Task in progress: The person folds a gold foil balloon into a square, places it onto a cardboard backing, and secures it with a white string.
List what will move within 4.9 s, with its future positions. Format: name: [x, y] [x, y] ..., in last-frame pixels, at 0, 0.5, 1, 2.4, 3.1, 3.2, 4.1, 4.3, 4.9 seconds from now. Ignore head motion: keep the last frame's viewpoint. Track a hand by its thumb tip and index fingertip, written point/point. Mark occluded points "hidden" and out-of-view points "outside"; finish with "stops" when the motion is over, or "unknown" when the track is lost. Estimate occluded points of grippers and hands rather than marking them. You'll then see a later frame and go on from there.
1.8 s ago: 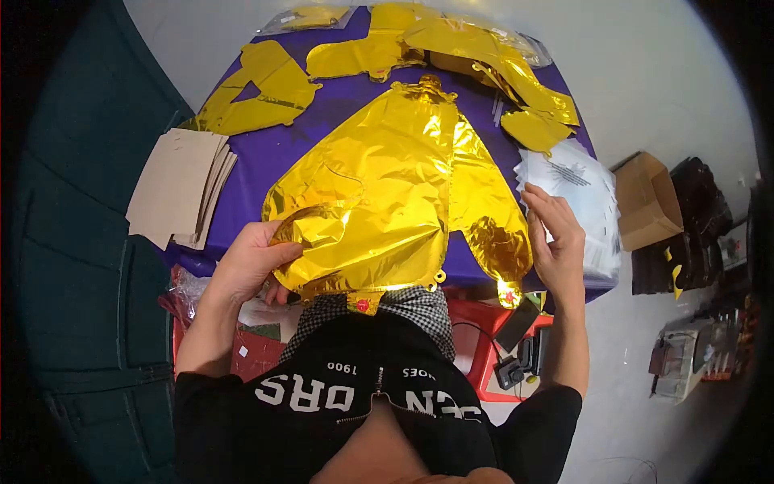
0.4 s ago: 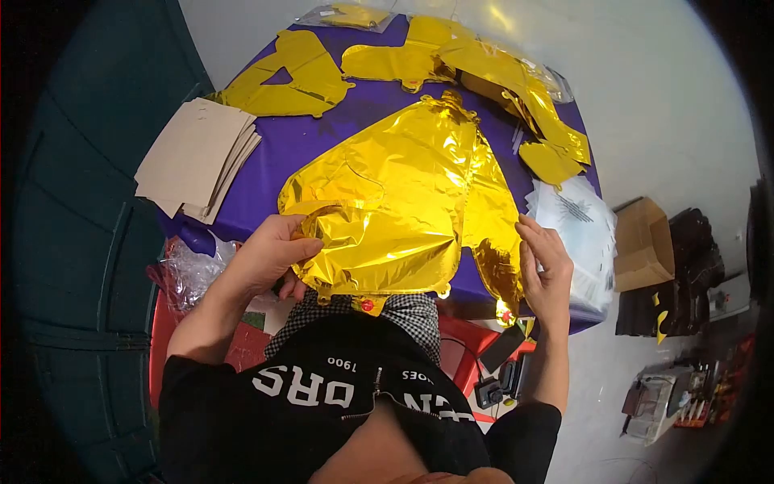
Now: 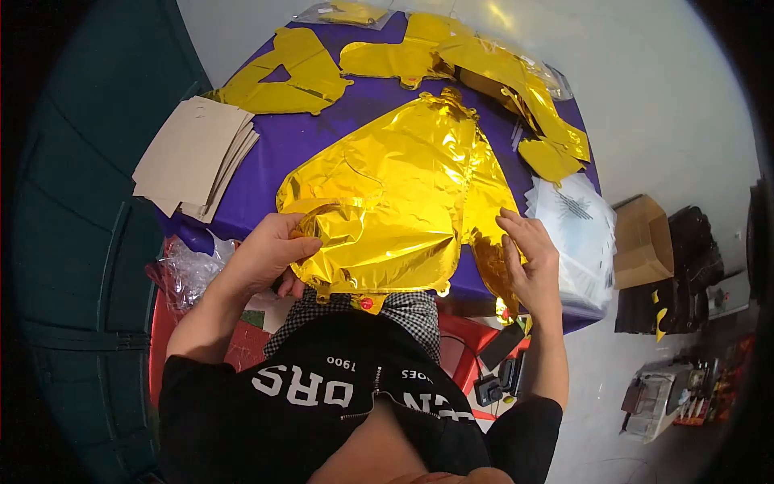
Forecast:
gold foil balloon: [405, 203] [404, 206] [404, 208] [406, 203] [396, 198] [394, 197] [393, 197] [390, 197] [382, 201]
left hand: [319, 245]/[327, 236] [316, 252]/[325, 248] [317, 250]/[324, 246] [321, 240]/[325, 239] [318, 239]/[328, 234] [318, 238]/[328, 233] [317, 236]/[325, 233] [310, 232]/[316, 231] [270, 251]/[281, 273]
right hand: [509, 241]/[504, 221] [506, 244]/[501, 223] [502, 246]/[498, 225] [462, 241]/[465, 208] [393, 217]/[412, 164] unknown

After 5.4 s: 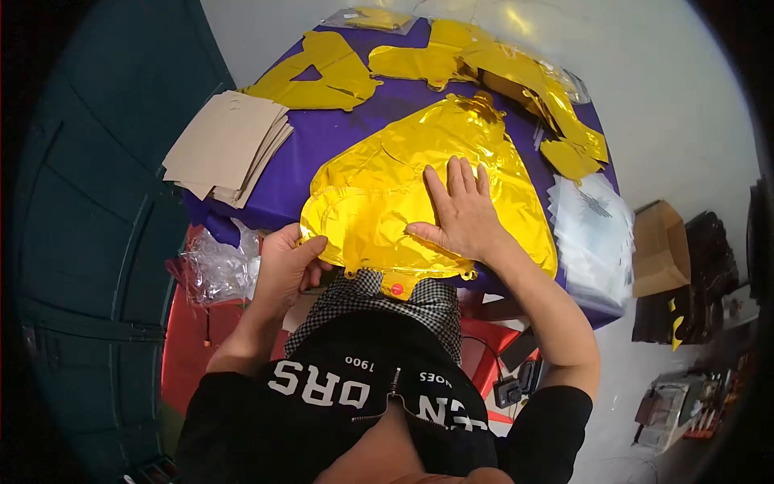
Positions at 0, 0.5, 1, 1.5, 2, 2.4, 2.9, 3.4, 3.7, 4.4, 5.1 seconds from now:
gold foil balloon: [420, 196] [425, 194] [427, 191] [444, 158] [443, 156] [443, 157] [442, 157] [443, 170] [439, 167] [444, 157] [439, 166]
left hand: [322, 237]/[325, 241] [333, 227]/[345, 222] [352, 222]/[371, 214] [391, 212]/[396, 210] [402, 222]/[416, 205] [409, 221]/[420, 199] [422, 251]/[424, 208] [422, 261]/[423, 209] [421, 260]/[424, 210] [378, 166]/[370, 155] [357, 140]/[350, 144]
right hand: [410, 229]/[433, 168] [410, 229]/[433, 168] [409, 235]/[434, 168] [437, 209]/[434, 168] [436, 207]/[434, 168] [436, 206]/[433, 167] [433, 212]/[432, 169] [494, 195]/[504, 151] [450, 214]/[467, 162] unknown

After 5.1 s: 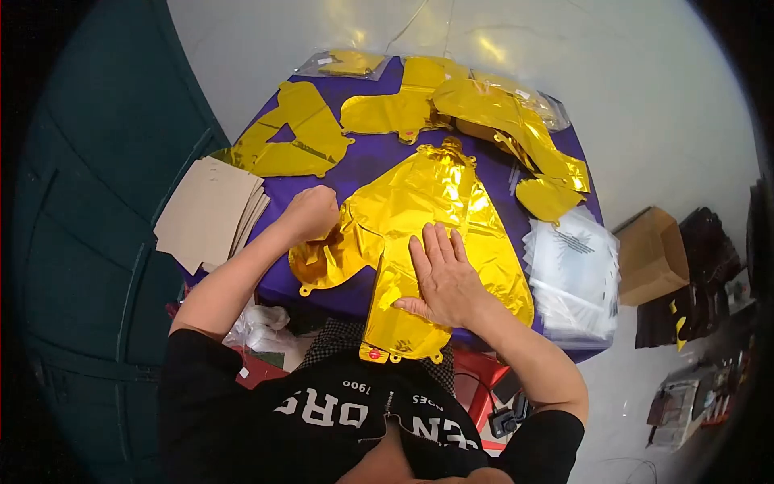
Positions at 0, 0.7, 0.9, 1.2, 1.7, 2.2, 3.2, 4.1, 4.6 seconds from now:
gold foil balloon: [409, 230] [420, 224] [425, 220] [466, 230] [447, 223] [452, 228] [438, 245] [446, 259] [441, 257]
left hand: [330, 208]/[324, 211] [364, 209]/[340, 194] [384, 210]/[362, 193] [434, 232]/[420, 222] [400, 209]/[406, 179] [428, 247]/[429, 201] [425, 257]/[431, 196] [430, 279]/[445, 226] [430, 282]/[448, 233]
right hand: [397, 302]/[418, 239] [397, 302]/[418, 240] [397, 301]/[418, 239] [397, 301]/[420, 243] [406, 308]/[399, 254] [408, 313]/[397, 263] [419, 322]/[432, 269] [521, 311]/[535, 318] [533, 299]/[537, 274]

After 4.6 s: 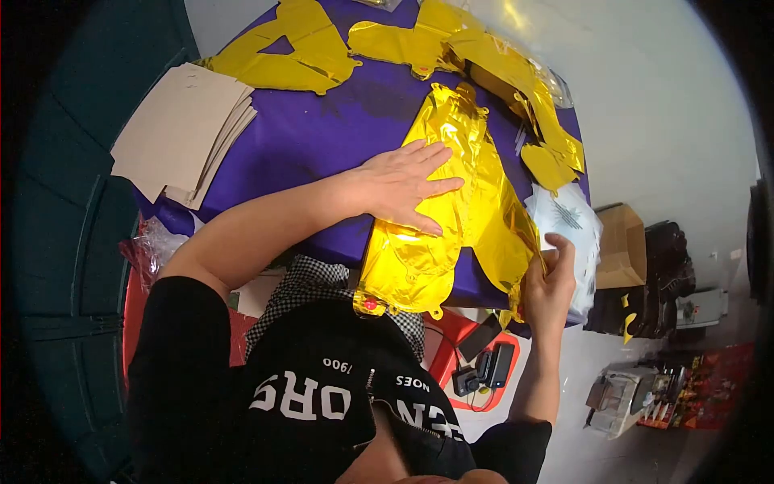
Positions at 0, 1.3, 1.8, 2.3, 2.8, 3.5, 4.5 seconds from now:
gold foil balloon: [450, 203] [432, 198] stops
left hand: [434, 228]/[459, 179] [419, 208]/[449, 157] [422, 207]/[452, 164] [418, 209]/[449, 155] [413, 213]/[448, 155] [393, 190]/[430, 130] [360, 188]/[402, 188]
right hand: [539, 263]/[548, 239] [467, 199]/[482, 162] [459, 190]/[479, 153] [440, 257]/[460, 198] [438, 264]/[446, 207] [437, 268]/[448, 209] [436, 324]/[457, 241]

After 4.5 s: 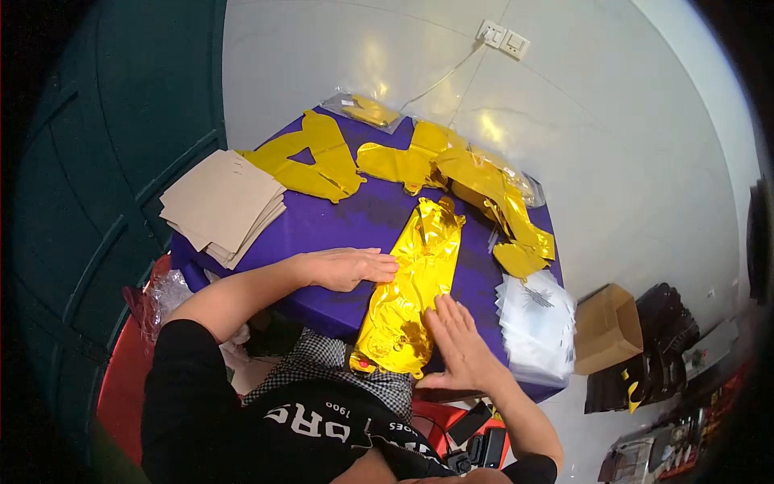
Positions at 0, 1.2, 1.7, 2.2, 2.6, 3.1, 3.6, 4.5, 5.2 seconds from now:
gold foil balloon: [415, 284] [417, 277] [403, 289] [395, 299] [399, 290] [410, 268] [415, 272] [421, 286] [401, 340]
left hand: [360, 277]/[393, 278] [376, 290]/[385, 279] [369, 294]/[378, 280] [359, 316]/[365, 304] [365, 311]/[368, 298] [373, 294]/[370, 271] [395, 303]/[403, 266] [407, 338]/[420, 293] [350, 334]/[346, 336]
right hand: [419, 381]/[433, 312] [422, 340]/[416, 315] [441, 350]/[455, 300] [421, 343]/[420, 329] [426, 338]/[422, 324] [433, 318]/[443, 291] [431, 323]/[450, 287] [442, 358]/[432, 382] [413, 379]/[401, 382]

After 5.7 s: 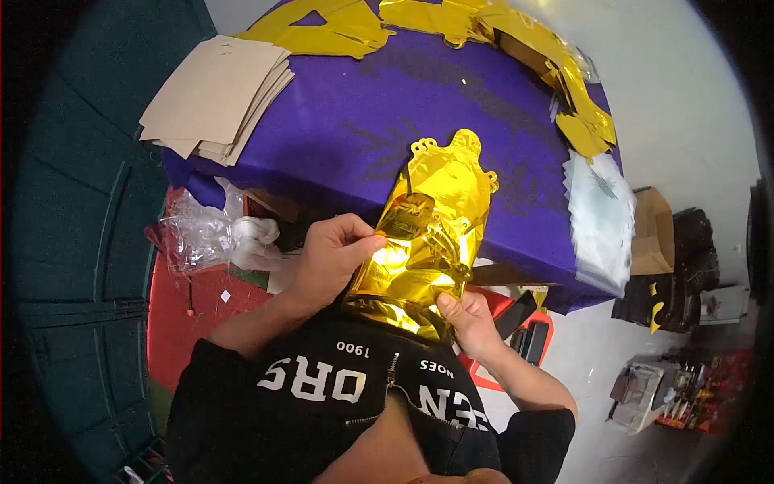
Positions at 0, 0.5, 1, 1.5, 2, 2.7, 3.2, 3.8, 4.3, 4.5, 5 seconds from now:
gold foil balloon: [429, 236] [419, 249] [420, 252] [418, 254] [409, 291] [415, 282] [426, 252] [444, 223] [454, 189] [445, 149] [456, 166]
left hand: [380, 241]/[378, 244] [371, 248]/[368, 247] [380, 241]/[390, 244] [381, 235]/[399, 231] [378, 229]/[395, 232] [393, 220]/[399, 235] [400, 228]/[420, 220] [417, 215]/[438, 200] [418, 198]/[432, 183] [415, 160]/[428, 151] [432, 180]/[444, 169]
right hand: [439, 299]/[424, 300] [446, 271]/[433, 279] [445, 267]/[431, 264] [448, 267]/[437, 252] [458, 276]/[450, 282] [461, 259]/[454, 275] [475, 227]/[464, 243] [478, 242]/[466, 228] [521, 205]/[522, 188] [495, 267]/[495, 257] [464, 246]/[463, 222]

